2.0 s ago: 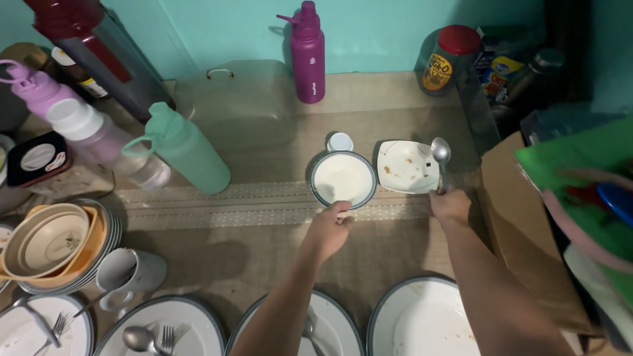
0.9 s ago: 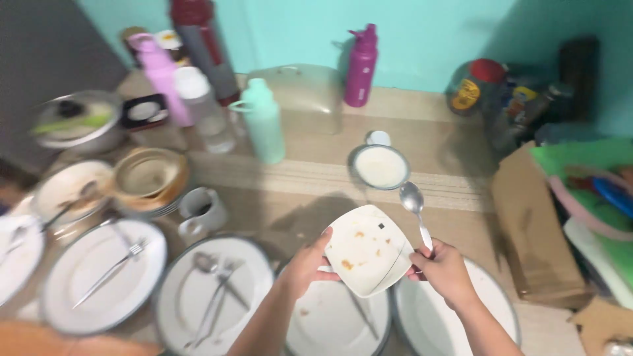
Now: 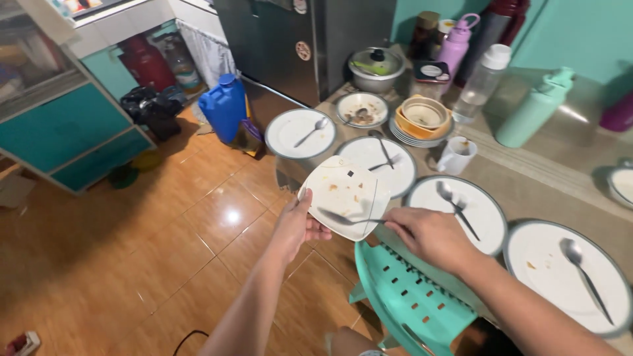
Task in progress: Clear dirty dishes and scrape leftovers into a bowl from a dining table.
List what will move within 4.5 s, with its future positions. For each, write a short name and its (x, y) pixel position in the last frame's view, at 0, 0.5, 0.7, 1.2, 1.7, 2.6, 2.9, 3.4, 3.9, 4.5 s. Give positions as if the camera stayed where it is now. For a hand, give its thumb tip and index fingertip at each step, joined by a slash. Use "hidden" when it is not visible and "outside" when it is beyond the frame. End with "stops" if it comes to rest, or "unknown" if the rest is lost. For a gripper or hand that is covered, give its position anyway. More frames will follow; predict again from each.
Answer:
white square dish: (344, 197) (306, 138) (303, 117) (326, 103) (333, 88) (339, 91) stops
metal spoon: (351, 220) (321, 124) (308, 119) (327, 87) (347, 77) (353, 95) (358, 91) (342, 93) (341, 75) (360, 91)
left hand: (308, 190)/(323, 199) (270, 123)/(284, 135) (269, 104)/(282, 117) (301, 82)/(310, 96) (315, 64)/(320, 75) (327, 69)/(328, 81) stops
right hand: (389, 227)/(387, 222) (346, 135)/(341, 129) (342, 122)/(337, 119) (346, 102)/(340, 93) (359, 94)/(360, 90) (361, 112)/(365, 108) (367, 108)/(371, 103) (350, 108)/(352, 101) (346, 92)/(349, 84) (362, 106)/(367, 100)

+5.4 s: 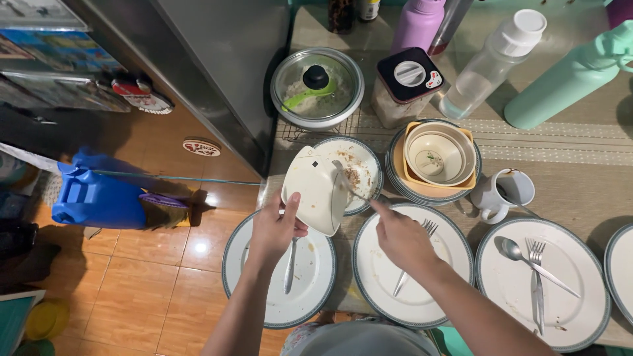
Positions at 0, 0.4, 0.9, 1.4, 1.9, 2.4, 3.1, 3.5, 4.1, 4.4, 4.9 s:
white square dish: (315, 190) (310, 187) (309, 187) (307, 186) (368, 160) (452, 151) (448, 153) stops
metal spoon: (352, 190) (352, 191) (351, 194) (347, 196) (486, 134) (485, 142) (402, 219) (392, 216) (438, 228) outside (584, 163)
metal spoon: (408, 227) (408, 227) (408, 227) (408, 227) (408, 227) (408, 227) (409, 234) (380, 222) (406, 235) (524, 209) hidden
left hand: (296, 193)/(294, 187) (294, 195)/(290, 184) (292, 195)/(288, 184) (291, 196)/(281, 181) (336, 173)/(340, 176) (426, 170)/(409, 160) (342, 201)/(336, 188) (292, 244)/(291, 236) (366, 256)/(368, 245) (375, 267)/(380, 259) (390, 256)/(394, 250)
right hand: (380, 225)/(373, 201) (383, 219)/(373, 200) (381, 215)/(370, 201) (381, 215)/(372, 202) (473, 170)/(491, 183) (475, 182)/(498, 192) (432, 235)/(436, 234) (408, 239)/(408, 238) (437, 262)/(452, 275) (560, 248)/(577, 270) (566, 207)/(578, 218)

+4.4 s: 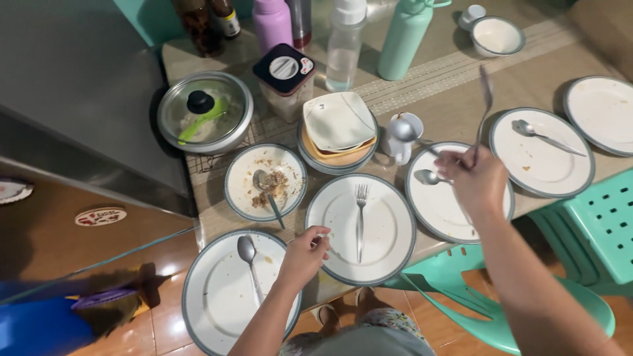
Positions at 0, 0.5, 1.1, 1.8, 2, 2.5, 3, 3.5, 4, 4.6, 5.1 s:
metal spoon: (485, 109) (442, 87) (338, 236) (332, 256) (334, 255) (431, 123) (430, 115) (319, 180) (280, 180) (278, 186) (280, 186)
metal spoon: (267, 193) (267, 193) (267, 193) (267, 193) (267, 193) (267, 193) (274, 187) (263, 195) (251, 198) stops
left hand: (327, 241)/(329, 232) (337, 226)/(339, 219) (301, 227)/(302, 216) (296, 227)/(296, 219) (296, 229)/(296, 221) (283, 237)/(284, 228) (284, 213)/(286, 217) (262, 231)/(269, 227) (243, 246)/(246, 235) (241, 241)/(250, 238) (243, 239)/(253, 234)
right hand: (449, 156)/(464, 166) (446, 125)/(456, 130) (372, 228)/(365, 229) (366, 234)/(359, 236) (361, 234)/(359, 235) (444, 130)/(446, 131) (457, 116)/(451, 117) (355, 190)/(343, 184) (314, 191)/(298, 178) (314, 198)/(297, 183) (314, 200)/(296, 183)

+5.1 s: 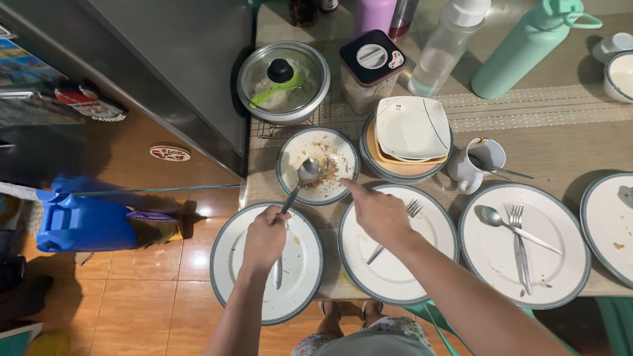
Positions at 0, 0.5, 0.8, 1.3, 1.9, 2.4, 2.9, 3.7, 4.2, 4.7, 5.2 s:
metal spoon: (326, 178) (322, 180) (317, 183) (319, 185) (336, 167) (330, 168) (349, 166) (329, 163) (326, 169) (321, 169) (459, 142)
metal spoon: (300, 184) (299, 179) (296, 179) (296, 178) (300, 177) (298, 180) (299, 181) (297, 178) (291, 180) (285, 179) (332, 164)
left hand: (277, 217)/(287, 215) (277, 214)/(287, 213) (273, 213)/(283, 213) (273, 214)/(280, 211) (274, 214)/(283, 211) (274, 213)/(283, 211) (271, 220)/(278, 196) (258, 206)/(268, 196) (253, 207)/(263, 197) (247, 207)/(257, 198) (311, 184)/(315, 173)
right hand: (356, 202)/(343, 180) (349, 200)/(337, 180) (351, 203)/(337, 185) (354, 200)/(339, 186) (365, 192)/(353, 175) (361, 192)/(346, 177) (379, 183)/(373, 169) (368, 185)/(351, 162) (357, 190)/(340, 171) (360, 195)/(347, 172) (489, 169)/(485, 151)

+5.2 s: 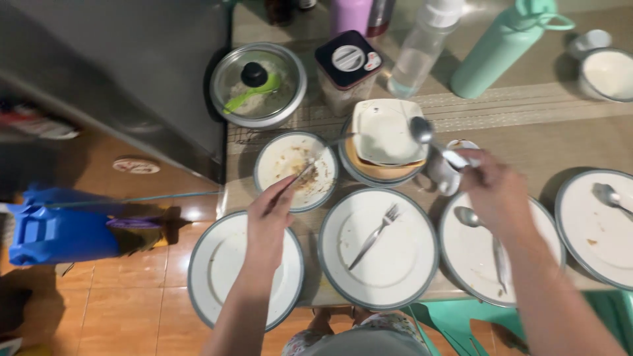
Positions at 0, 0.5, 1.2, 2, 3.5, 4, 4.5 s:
metal spoon: (435, 143) (473, 169) hidden hidden hidden hidden hidden
metal spoon: (306, 171) (451, 155) hidden hidden hidden hidden hidden
metal fork: (375, 235) (384, 230) (397, 223) (403, 229) (465, 236) stops
metal spoon: (472, 220) (472, 220) (479, 226) (534, 134) (477, 165) stops
left hand: (287, 190)/(292, 179) (439, 174)/(440, 158) (367, 239)/(356, 235) (354, 246)/(347, 242) (363, 232)/(358, 211) (379, 215)/(379, 195) (461, 166)/(458, 160)
right hand: (465, 171)/(461, 153) (507, 181)/(494, 170) (485, 252)/(497, 245) (553, 160)/(554, 155) (519, 155)/(499, 145) (537, 167)/(525, 144) (468, 165)/(470, 155)

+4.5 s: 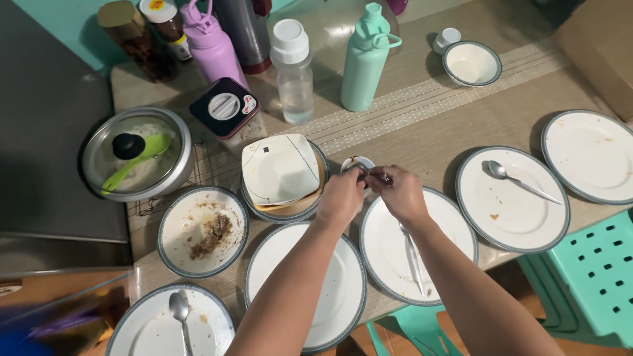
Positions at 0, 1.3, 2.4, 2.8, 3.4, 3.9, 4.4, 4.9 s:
metal fork: (269, 333) (269, 333) (269, 333) (269, 333) (228, 333) (365, 187) hidden hidden
metal fork: (413, 257) (421, 218) hidden hidden hidden hidden hidden hidden
left hand: (363, 183)/(360, 177) (277, 263)/(285, 248) (294, 281)/(285, 275) (251, 273)/(247, 266) (254, 298)/(254, 286) (220, 280)/(218, 268) (148, 341)/(141, 334) outside
right hand: (368, 181)/(369, 170) (425, 231)/(427, 227) (413, 210)/(406, 195) (364, 283)/(360, 276) (301, 288)/(296, 286) (385, 166)/(415, 128) (370, 173)/(370, 169) (180, 346)/(187, 340)

